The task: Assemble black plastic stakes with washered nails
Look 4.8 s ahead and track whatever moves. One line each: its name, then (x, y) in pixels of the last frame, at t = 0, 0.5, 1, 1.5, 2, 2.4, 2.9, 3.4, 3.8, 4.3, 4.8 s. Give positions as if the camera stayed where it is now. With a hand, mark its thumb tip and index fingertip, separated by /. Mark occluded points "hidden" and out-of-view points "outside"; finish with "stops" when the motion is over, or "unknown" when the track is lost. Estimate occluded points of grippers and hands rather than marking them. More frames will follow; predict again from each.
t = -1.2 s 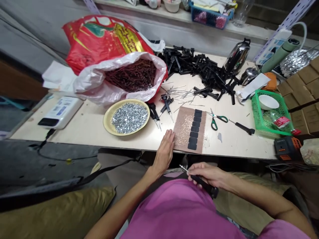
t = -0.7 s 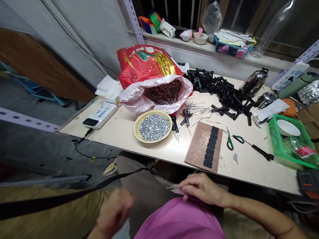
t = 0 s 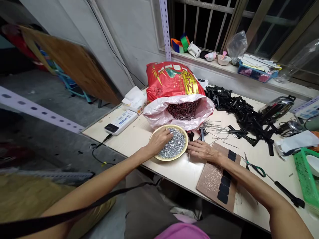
black plastic stake with nail: (197, 172) (196, 141) (188, 142) (191, 143) (193, 143) (193, 144) (191, 143) (190, 143) (193, 143) stops
small silver washer: hidden (170, 133) (171, 135) (174, 135) (176, 135) (175, 135) (174, 135) (176, 137) (176, 135) (175, 137) (176, 138)
left hand: (171, 137)/(171, 138) (172, 133)/(170, 136) (172, 134)/(169, 135) (177, 137)/(173, 134) (179, 136)/(175, 135) (176, 136)/(174, 135) (175, 134)/(173, 134) (178, 138)/(176, 137) (178, 136)/(177, 135) (177, 136)/(174, 137) (177, 138)/(177, 140)
right hand: (191, 152)/(188, 154) (189, 138)/(185, 136) (180, 141)/(174, 136) (182, 139)/(180, 139) (183, 137)/(183, 140) (180, 138)/(183, 141) (180, 138)/(181, 139) (181, 140)/(181, 142) (181, 138)/(181, 141) (181, 139)/(179, 142) (179, 143)/(182, 146)

